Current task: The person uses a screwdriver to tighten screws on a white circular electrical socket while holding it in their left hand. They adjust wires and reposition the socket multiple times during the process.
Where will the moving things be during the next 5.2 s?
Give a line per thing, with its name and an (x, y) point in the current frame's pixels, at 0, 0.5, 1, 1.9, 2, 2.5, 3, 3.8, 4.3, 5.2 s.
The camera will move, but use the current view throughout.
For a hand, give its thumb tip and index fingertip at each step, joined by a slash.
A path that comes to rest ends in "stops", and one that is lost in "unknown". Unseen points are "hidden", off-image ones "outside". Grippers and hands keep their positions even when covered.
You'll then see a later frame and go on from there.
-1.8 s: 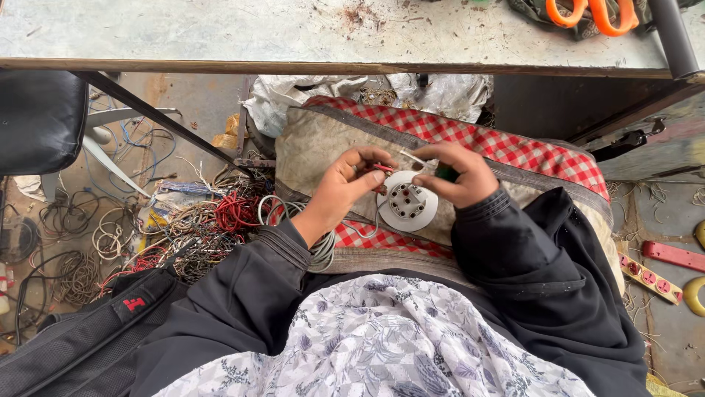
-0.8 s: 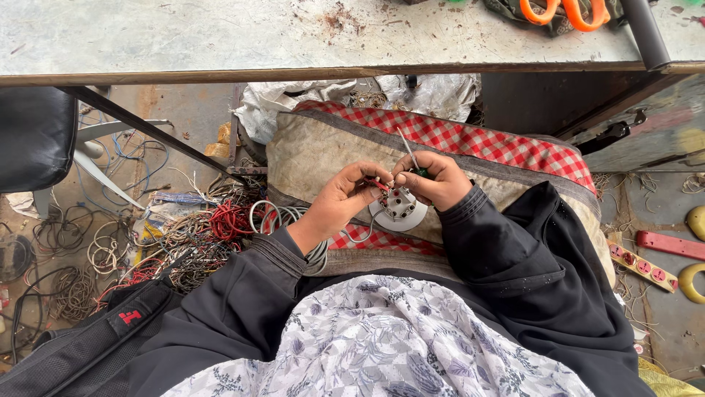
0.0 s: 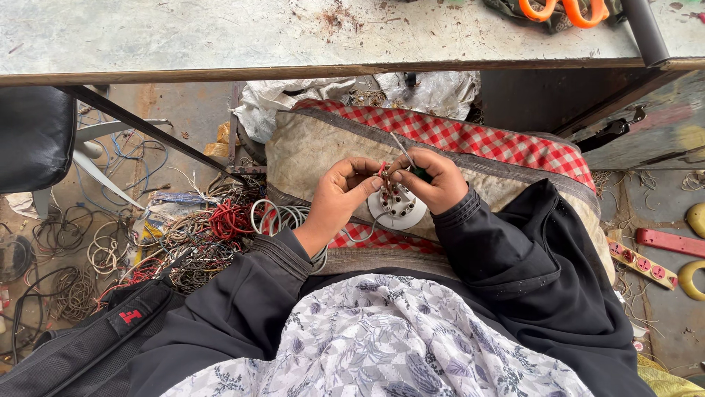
green-handled screwdriver: (412, 167) (414, 176) (380, 195) (399, 174) (392, 173) (402, 202) (396, 202) stops
red wires with brass terminals: (386, 179) (380, 176) (374, 163) (360, 174) (351, 174) (345, 177) (347, 181) stops
left hand: (377, 182)/(379, 171) (370, 174)/(373, 167) (353, 165)/(364, 159) (344, 157)/(352, 153) (341, 157)/(350, 150) (336, 163)/(353, 158) (338, 163)/(357, 162) stops
right hand: (396, 177)/(392, 172) (390, 182)/(392, 174) (377, 200)/(366, 177) (392, 190)/(384, 157) (395, 194)/(381, 159) (404, 204)/(392, 193) (397, 207)/(380, 198) (395, 203)/(373, 199) (398, 199)/(371, 201) (398, 195)/(372, 200)

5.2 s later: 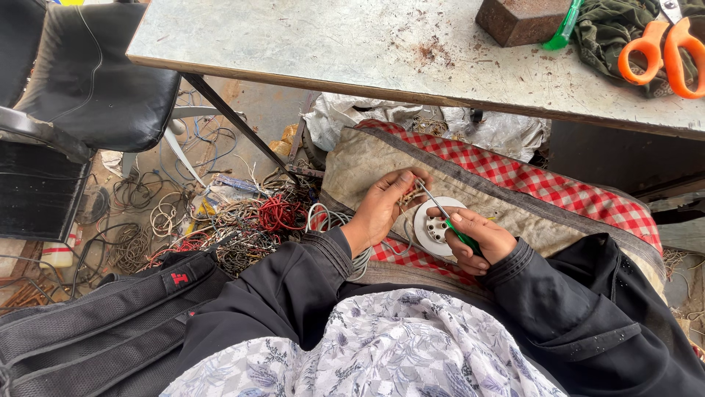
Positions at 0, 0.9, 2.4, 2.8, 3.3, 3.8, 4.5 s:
green-handled screwdriver: (449, 223) (449, 222) (466, 217) (467, 220) (460, 223) stops
red wires with brass terminals: (411, 192) (412, 192) (349, 187) (404, 191) (417, 192) stops
coiled grey cable: (336, 237) (336, 237) (341, 245) (386, 254) (395, 254) stops
left hand: (406, 174)/(424, 177) (407, 174)/(424, 177) (350, 180)/(360, 176) (400, 179)/(413, 175) (414, 176)/(429, 171) (417, 178)/(433, 177) (416, 175)/(433, 178)
right hand: (458, 214)/(430, 214) (456, 215)/(430, 216) (474, 213)/(447, 212) (473, 218)/(446, 216) (464, 222)/(440, 219) stops

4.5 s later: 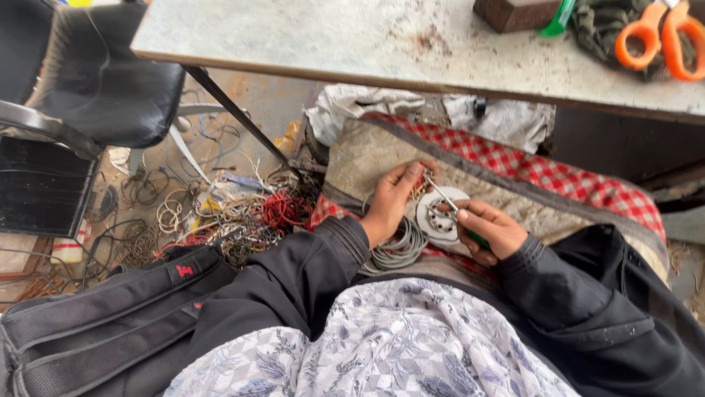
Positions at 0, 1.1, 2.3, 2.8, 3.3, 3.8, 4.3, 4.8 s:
red wires with brass terminals: (421, 185) (422, 185) (441, 220) (448, 229) (449, 223) (446, 219) (425, 201) (425, 197)
left hand: (415, 166)/(433, 169) (417, 171)/(435, 172) (446, 201)/(452, 201) (445, 209)/(451, 210) (446, 207)/(454, 208) (447, 211)/(448, 206) (412, 177)/(421, 180) (433, 197)/(428, 182)
right hand: (464, 213)/(441, 210) (470, 205)/(438, 211) (457, 211)/(464, 199) (460, 227)/(460, 211) (460, 219)/(466, 207) (460, 216)/(464, 204) (455, 219)/(457, 197) (462, 207)/(457, 207)

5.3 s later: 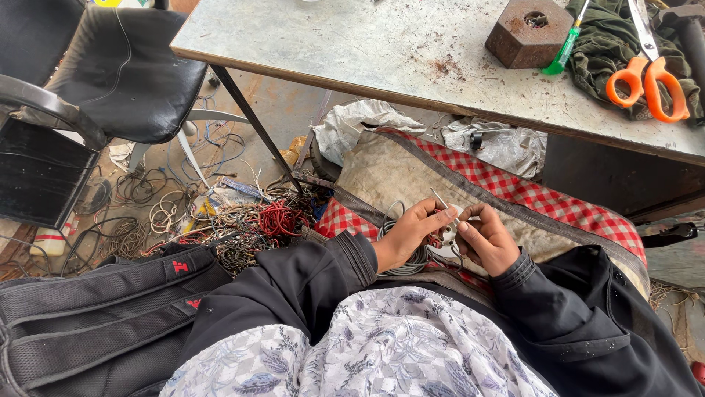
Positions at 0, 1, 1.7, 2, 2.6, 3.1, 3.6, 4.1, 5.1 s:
green-handled screwdriver: (459, 222) (457, 222) (470, 219) (481, 218) (490, 230) (489, 65) (423, 57) stops
green screwdriver with yellow collar: (573, 36) (573, 36) (573, 36) (573, 36) (573, 36) (573, 36) (578, 40) (572, 45) (487, 171)
red wires with brass terminals: (439, 234) (441, 234) (437, 229) (438, 240) (441, 263) (443, 243) (432, 239) (421, 230) hidden
left hand: (450, 212)/(452, 218) (448, 217)/(451, 217) (465, 239)/(465, 217) (468, 239)/(470, 239) (472, 242)/(482, 256) (455, 218)/(466, 213) (450, 213)/(453, 210) (446, 199)/(445, 188) (455, 211)/(466, 198)
right hand: (464, 223)/(463, 221) (461, 229)/(458, 220) (476, 221)/(473, 213) (494, 211)/(483, 207) (520, 216)/(507, 208) (479, 95)/(464, 79) (589, 61)/(604, 38) (556, 77)/(580, 44) (472, 194)/(458, 174)

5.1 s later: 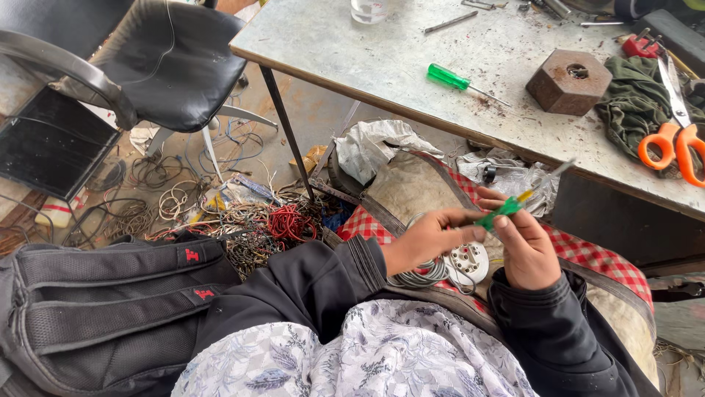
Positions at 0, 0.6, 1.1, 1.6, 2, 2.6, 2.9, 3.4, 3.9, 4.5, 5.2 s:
green screwdriver with yellow collar: (520, 200) (539, 225) (514, 215) (516, 218) (515, 228) (514, 248) (500, 235) (498, 237) (506, 236) (517, 231) (482, 240)
left hand: (479, 234)/(490, 224) (490, 244)/(501, 246) (467, 225)/(485, 210) (468, 224)/(483, 212) (475, 232)/(487, 220) (478, 247)/(489, 236) (468, 225)/(474, 222) (469, 234)/(476, 225) (470, 230)/(479, 227) (467, 223)/(475, 229) (419, 172)/(446, 170)
right hand: (498, 220)/(486, 199) (582, 228)/(576, 211) (567, 245)/(549, 206) (574, 250)/(554, 222) (556, 256)/(542, 233) (543, 264)/(535, 244) (527, 265)/(522, 238) (523, 253)/(518, 255) (532, 247)/(527, 235) (529, 233)/(521, 220) (478, 256)/(469, 221)

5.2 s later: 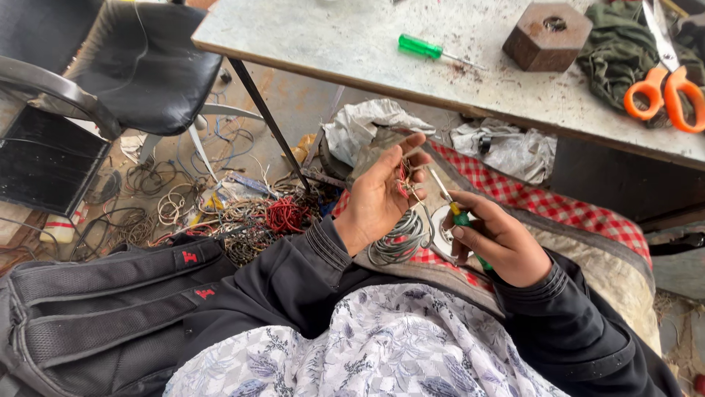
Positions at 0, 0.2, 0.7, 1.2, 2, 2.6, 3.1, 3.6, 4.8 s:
red wires with brass terminals: (404, 180) (399, 184) (406, 193) (409, 194) hidden hidden (416, 192) (412, 175) (411, 176)
left hand: (391, 148)/(419, 143) (387, 142)/(429, 144) (400, 154)/(448, 153) (406, 162)/(450, 158) (426, 181)/(453, 171) (448, 201)/(457, 180) (417, 168)/(427, 166) (400, 155)/(410, 155) (403, 156)/(414, 156)
right hand: (459, 229)/(447, 194) (458, 233)/(442, 204) (469, 221)/(436, 210) (474, 222)/(441, 211) (459, 233)/(447, 204) (453, 216)/(460, 199) (453, 218)/(450, 180) (455, 216)/(442, 187) (461, 215)/(443, 191)

